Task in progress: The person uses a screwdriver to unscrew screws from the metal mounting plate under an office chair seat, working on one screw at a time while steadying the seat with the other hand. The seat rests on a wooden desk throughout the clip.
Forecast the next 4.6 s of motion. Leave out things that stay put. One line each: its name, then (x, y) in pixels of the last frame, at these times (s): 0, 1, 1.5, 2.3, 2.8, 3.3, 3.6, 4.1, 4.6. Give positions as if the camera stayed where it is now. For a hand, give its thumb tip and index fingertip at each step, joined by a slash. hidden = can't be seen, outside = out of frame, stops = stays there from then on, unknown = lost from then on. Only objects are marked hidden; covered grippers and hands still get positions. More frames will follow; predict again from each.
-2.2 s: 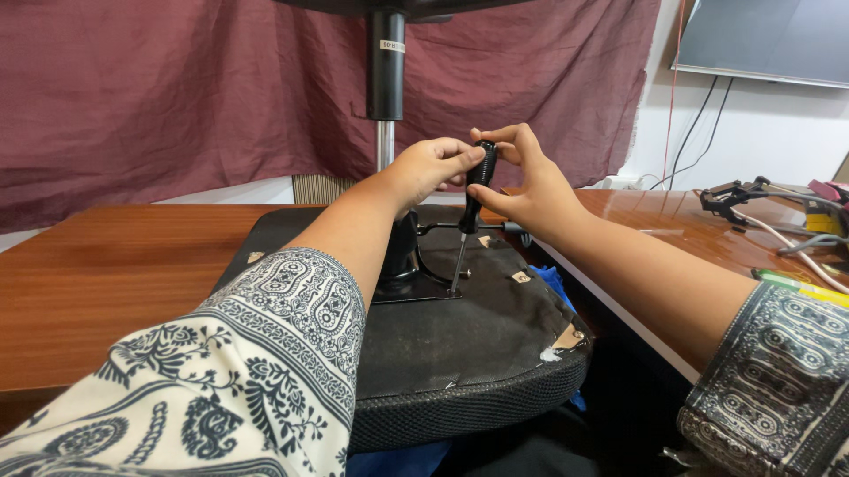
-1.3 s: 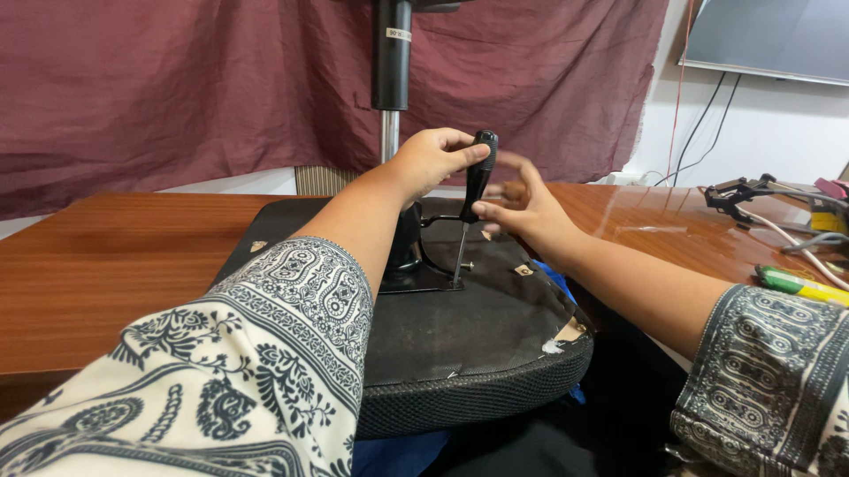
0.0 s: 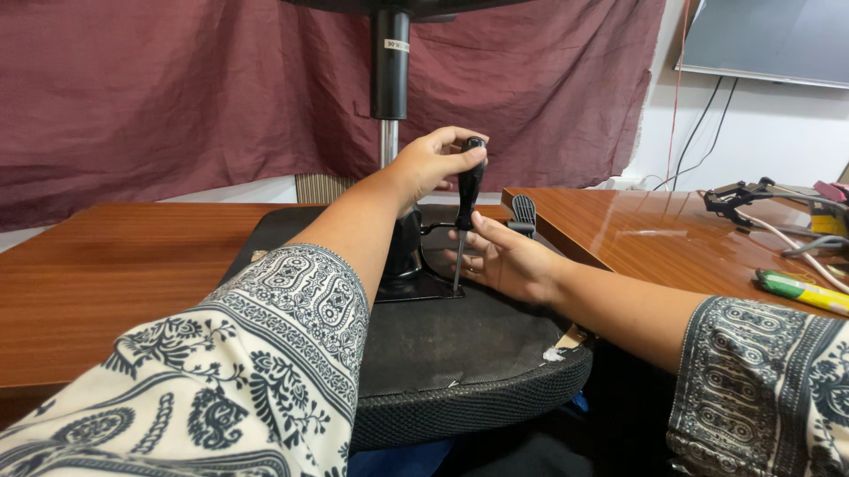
left hand: (481, 151)/(484, 140) (472, 139)/(478, 141) (477, 141)/(471, 147) (475, 137)/(470, 149) (468, 127)/(479, 150) (473, 132)/(477, 149) (471, 129)/(483, 154) stops
right hand: (478, 216)/(456, 220) (479, 213)/(444, 231) (473, 216)/(448, 227) (474, 212)/(435, 234) (478, 214)/(441, 225) (474, 215)/(439, 227) (478, 213)/(439, 226) (473, 216)/(442, 222) (470, 217)/(444, 220)

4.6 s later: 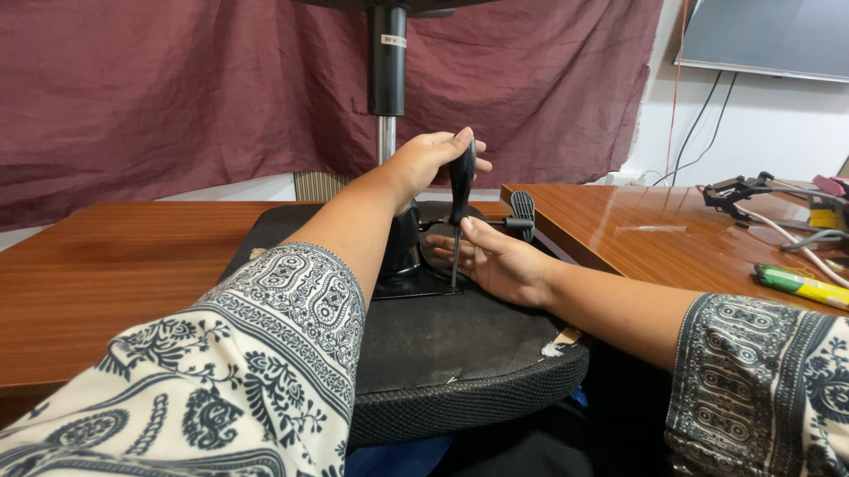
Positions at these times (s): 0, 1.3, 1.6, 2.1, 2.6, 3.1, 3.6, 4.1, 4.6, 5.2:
left hand: (470, 128)/(484, 148) (472, 137)/(484, 153) (471, 139)/(476, 151) (471, 138)/(480, 139) (474, 141)/(481, 150) (479, 144)/(477, 145) (476, 139)/(476, 149) (476, 129)/(485, 148) (473, 134)/(482, 148) (481, 146)/(478, 151)

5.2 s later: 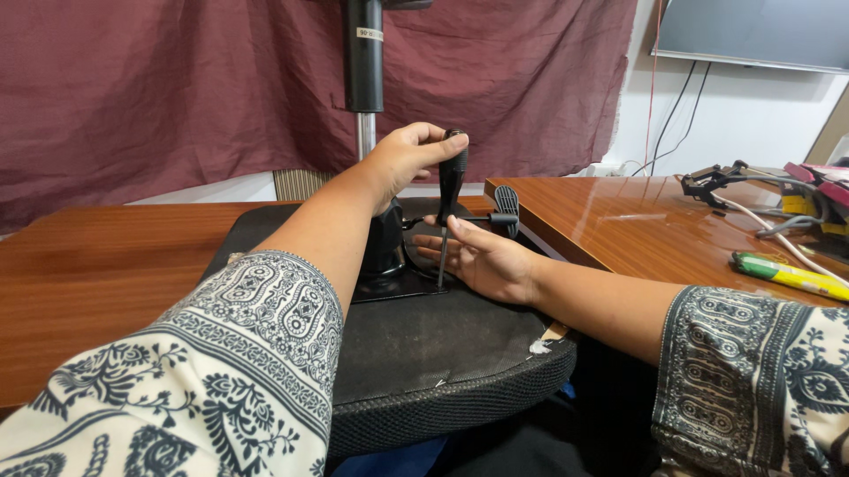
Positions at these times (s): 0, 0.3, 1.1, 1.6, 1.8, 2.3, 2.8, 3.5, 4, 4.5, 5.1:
left hand: (458, 139)/(455, 145) (455, 128)/(461, 145) (455, 130)/(454, 141) (460, 138)/(456, 147) (453, 130)/(460, 141) (446, 129)/(461, 137) (463, 150)/(459, 144) (457, 149)/(463, 148) (455, 139)/(461, 149) (467, 157)/(454, 151) (452, 255)/(438, 233)
right hand: (455, 212)/(422, 222) (455, 210)/(420, 221) (458, 207)/(420, 219) (454, 211)/(432, 222) (456, 213)/(434, 223) (454, 211)/(422, 219) (457, 210)/(422, 225) (462, 205)/(423, 221) (461, 205)/(419, 219) (443, 184)/(489, 88) (453, 144)/(445, 126)

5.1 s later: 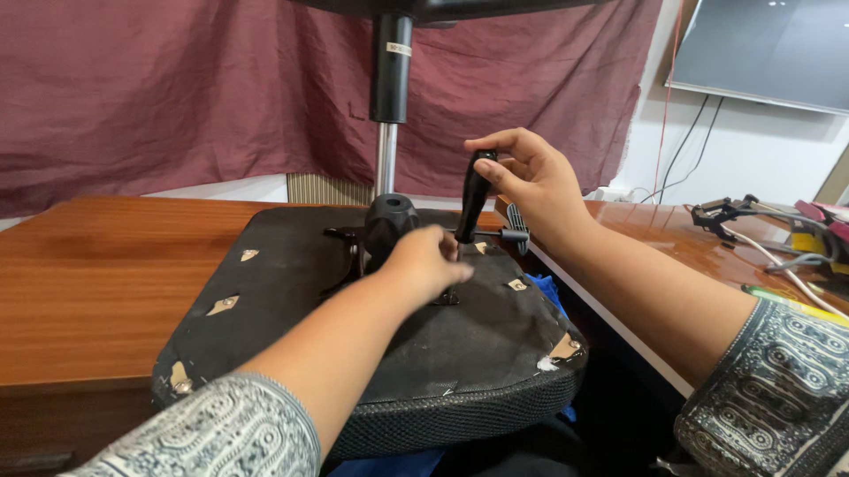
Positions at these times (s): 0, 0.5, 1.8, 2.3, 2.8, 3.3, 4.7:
left hand: (468, 274)/(455, 251) (466, 308)/(456, 301) (461, 304)/(457, 293) (462, 308)/(458, 297) (461, 307)/(460, 294) (460, 306)/(457, 293) (455, 301)/(459, 290)
right hand: (481, 167)/(474, 149) (478, 160)/(485, 157) (489, 159)/(478, 151) (486, 151)/(481, 157) (491, 151)/(485, 152) (482, 157)/(484, 152) (483, 170)/(482, 160)

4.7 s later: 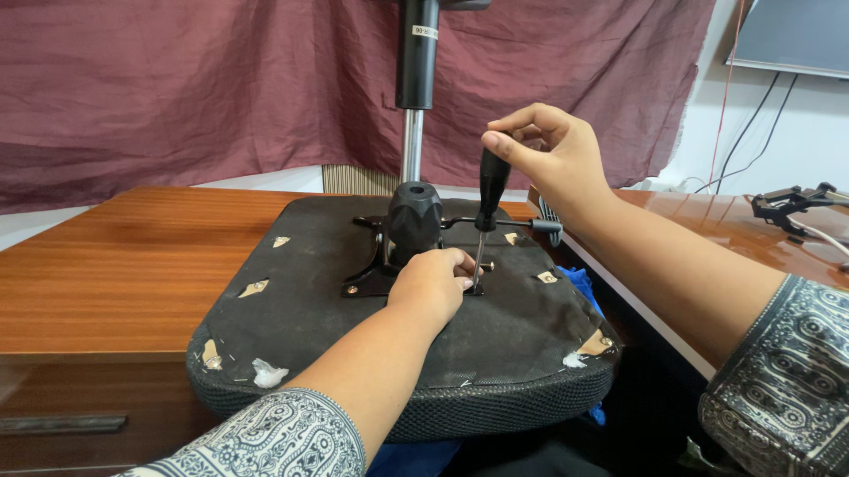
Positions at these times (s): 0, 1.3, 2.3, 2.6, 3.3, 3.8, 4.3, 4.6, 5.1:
black-handled screwdriver: (488, 209) (470, 193) (465, 203) (462, 202) (468, 188) (488, 175) stops
left hand: (471, 283)/(476, 272) (477, 269)/(472, 265) (461, 264)/(456, 232) (457, 265)/(455, 234) (472, 260)/(467, 260) (485, 289)/(470, 274) (485, 288)/(474, 282) (482, 286)/(472, 283) (484, 280)/(472, 280)
right hand: (498, 146)/(498, 137) (505, 152)/(496, 116) (481, 268)/(480, 255) (473, 279)/(468, 264) (481, 183)/(465, 125) (489, 158)/(500, 75) (490, 161)/(500, 80) (495, 153)/(508, 74) (495, 155)/(508, 78)

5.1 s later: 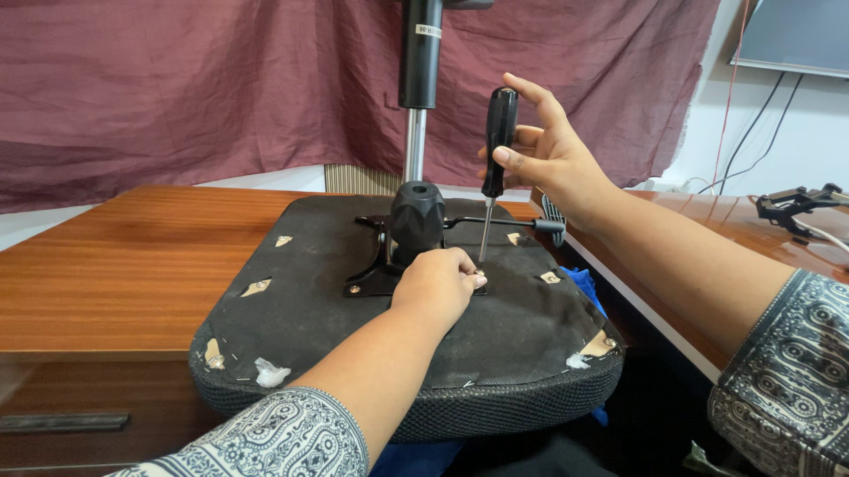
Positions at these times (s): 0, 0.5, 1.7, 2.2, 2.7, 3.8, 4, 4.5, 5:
left hand: (484, 280)/(472, 280) (482, 281)/(471, 279) (461, 268)/(469, 268) (480, 282)/(472, 275) (483, 281)/(471, 275) (478, 289)/(474, 275) (479, 289)/(474, 276) (480, 280)/(473, 276) (479, 280)/(472, 276)
right hand: (495, 155)/(509, 78) (491, 161)/(503, 84) (489, 167)/(501, 96) (500, 144)/(501, 103) (495, 137)/(492, 111) (518, 108)/(510, 111) (515, 114)/(516, 113) (511, 119)/(511, 116) (509, 119)/(498, 110)

